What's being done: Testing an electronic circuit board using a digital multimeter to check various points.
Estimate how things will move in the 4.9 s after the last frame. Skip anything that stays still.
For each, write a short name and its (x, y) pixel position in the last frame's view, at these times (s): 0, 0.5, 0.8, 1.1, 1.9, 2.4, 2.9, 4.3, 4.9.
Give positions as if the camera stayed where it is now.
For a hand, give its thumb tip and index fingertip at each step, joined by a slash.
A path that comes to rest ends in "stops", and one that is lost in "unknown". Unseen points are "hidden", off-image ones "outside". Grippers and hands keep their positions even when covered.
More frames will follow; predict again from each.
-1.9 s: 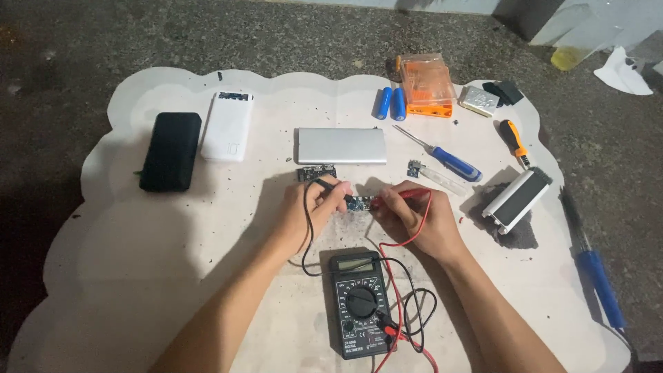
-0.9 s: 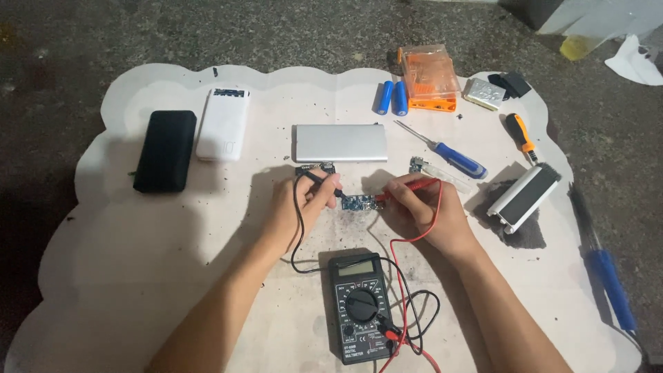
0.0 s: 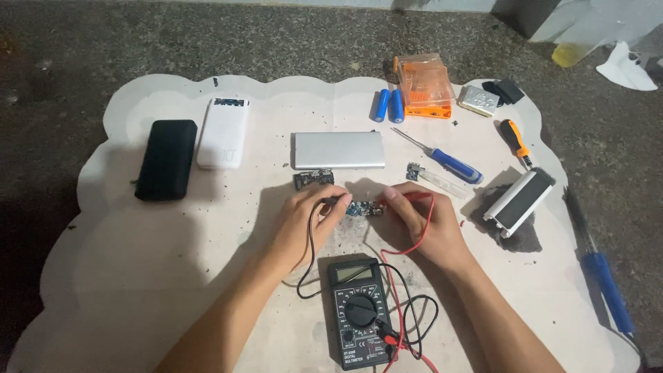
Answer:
black multimeter probe: (331, 200) (348, 218) (355, 210) (359, 206) (356, 205) (339, 200) (324, 196) stops
red multimeter probe: (406, 199) (386, 215) (392, 211) (391, 209) (390, 207) (394, 202) (404, 198) (398, 214) (404, 203)
left hand: (347, 198)/(347, 200) (349, 221)/(353, 208) (317, 215)/(329, 201) (265, 288)/(272, 307) (323, 200)/(322, 195) (344, 208)/(347, 198) (331, 193)/(335, 198) stops
right hand: (382, 191)/(375, 202) (354, 222)/(357, 208) (365, 218)/(368, 210) (366, 220)/(369, 211) (364, 215)/(365, 207) (365, 204)/(368, 187) (389, 178)/(378, 206) (384, 204)/(388, 220) (395, 185)/(388, 204)

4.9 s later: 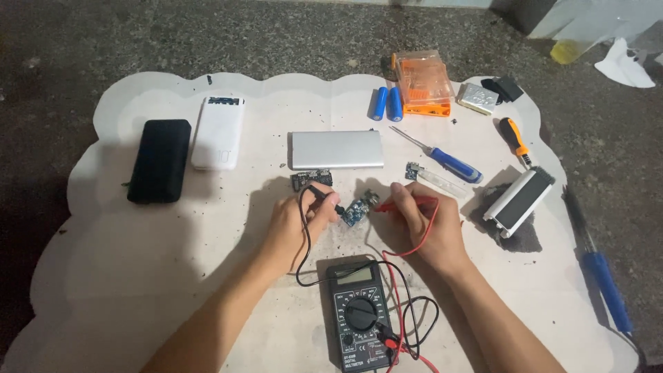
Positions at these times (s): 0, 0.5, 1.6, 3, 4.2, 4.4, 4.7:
blue circuit board with USB ports: (359, 208) (348, 202) (352, 205) stops
black multimeter probe: (325, 199) (317, 193) (314, 190) (333, 206) stops
red multimeter probe: (404, 204) (391, 206) (412, 194) (408, 205) stops
left hand: (335, 197)/(337, 203) (323, 188)/(327, 194) (318, 185)/(324, 192) (346, 214)/(349, 205) stops
right hand: (395, 187)/(388, 206) (372, 197)/(366, 199) (399, 177)/(392, 201) (381, 200)/(382, 206) stops

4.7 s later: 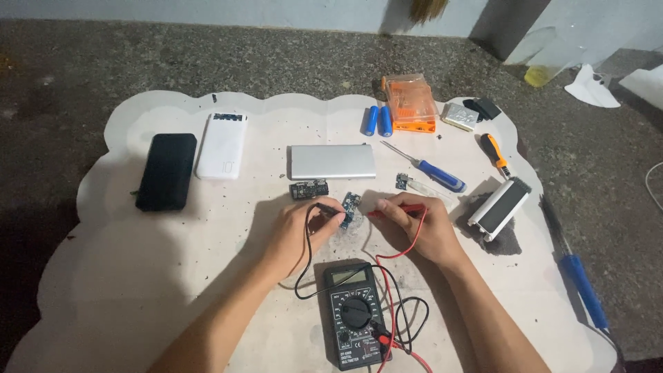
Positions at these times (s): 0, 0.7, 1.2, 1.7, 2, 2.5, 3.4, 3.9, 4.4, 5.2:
black multimeter probe: (329, 210) (328, 209) (319, 200) (319, 201) (318, 199) (316, 198) (316, 199) (319, 200) (324, 202) (329, 208)
left hand: (340, 216)/(344, 209) (339, 215)/(343, 209) (329, 207)/(331, 203) (327, 207)/(329, 207) (326, 201)/(327, 201) (329, 201)/(328, 200) (329, 202)/(328, 200) (329, 204)/(330, 203) (335, 206)/(337, 202) (338, 213)/(341, 211)

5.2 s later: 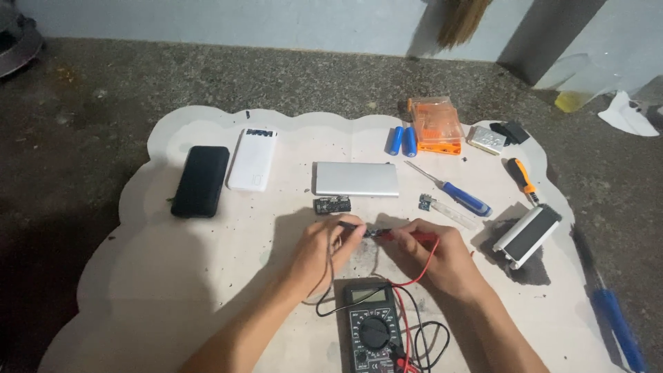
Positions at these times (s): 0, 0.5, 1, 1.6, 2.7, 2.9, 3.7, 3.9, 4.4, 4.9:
black multimeter probe: (352, 227) (349, 226) (356, 237) (363, 244) (356, 235) (358, 235) (353, 231) (354, 232) (355, 232) (348, 230)
red multimeter probe: (410, 236) (412, 242) (412, 244) (416, 245) (410, 224) (427, 218) (414, 225) stops
left hand: (360, 233)/(363, 231) (360, 228)/(361, 230) (366, 242)/(365, 238) (370, 245)/(373, 247) (367, 231)/(371, 238) (370, 235)/(372, 243) (366, 234)/(367, 241) (366, 235)/(367, 239) (365, 234)/(367, 238) (362, 232)/(365, 232)
right hand: (396, 235)/(394, 241) (402, 246)/(393, 247) (403, 252)/(397, 246) (404, 247)/(403, 246) (402, 220)/(400, 220) (424, 209)/(416, 219) (408, 219)/(405, 225) (404, 219)/(401, 227) (404, 220)/(400, 227) (407, 220)/(406, 230)

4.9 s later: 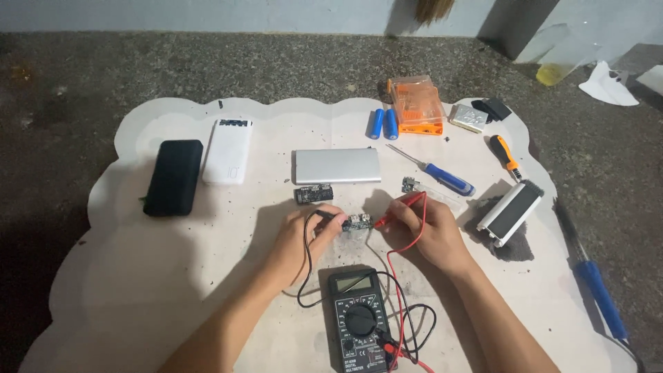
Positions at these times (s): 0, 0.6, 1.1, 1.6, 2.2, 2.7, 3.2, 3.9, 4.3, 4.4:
left hand: (342, 217)/(346, 217) (339, 212)/(341, 215) (330, 207)/(333, 217) (340, 211)/(344, 214) (339, 212)/(344, 214) (341, 214)/(346, 213) (340, 213)/(345, 214) (343, 216)/(347, 218) (338, 211)/(340, 214) (335, 210)/(337, 213)
right hand: (388, 202)/(387, 212) (391, 199)/(389, 210) (380, 207)/(379, 214) (382, 209)/(379, 213) (383, 208)/(380, 210) (383, 210)/(378, 210) (378, 210)/(373, 211) (381, 212)/(375, 213) stops

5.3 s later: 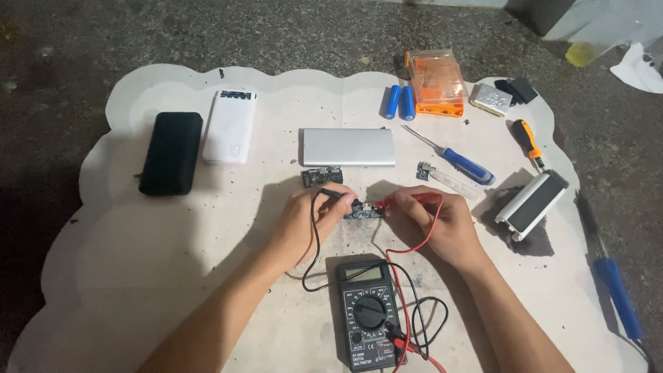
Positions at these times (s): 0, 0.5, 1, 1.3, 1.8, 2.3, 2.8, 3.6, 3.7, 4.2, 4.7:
blue circuit board with USB ports: (365, 210) (365, 210) (367, 210) (370, 209) (364, 210) (368, 210) (369, 209) (371, 217) (371, 218) (374, 228) (376, 224)
black multimeter probe: (339, 196) (340, 196) (348, 208) (341, 205) (330, 196) (344, 205) (344, 206) (346, 210) (346, 210) (350, 219) (356, 222)
red multimeter probe: (408, 200) (408, 198) (398, 210) (412, 199) (413, 196) (410, 200) (418, 190) (420, 199) (419, 200) (417, 203) (414, 209)
left hand: (348, 197)/(353, 198) (350, 198)/(355, 197) (361, 209)/(364, 202) (358, 208)/(361, 204) (344, 197)/(345, 199) (357, 210)/(359, 211) (355, 211)/(359, 210) (357, 213)/(358, 213) (357, 216)/(360, 217) (364, 220)/(365, 222) (369, 228)/(374, 223)
right hand: (396, 198)/(389, 200) (396, 194)/(389, 194) (388, 210)/(383, 204) (404, 193)/(396, 196) (407, 186)/(400, 198) (402, 193)/(396, 197) (411, 182)/(406, 199) (410, 189)/(403, 204) (411, 189)/(404, 206) (410, 193)/(402, 206) (406, 205)/(400, 215)

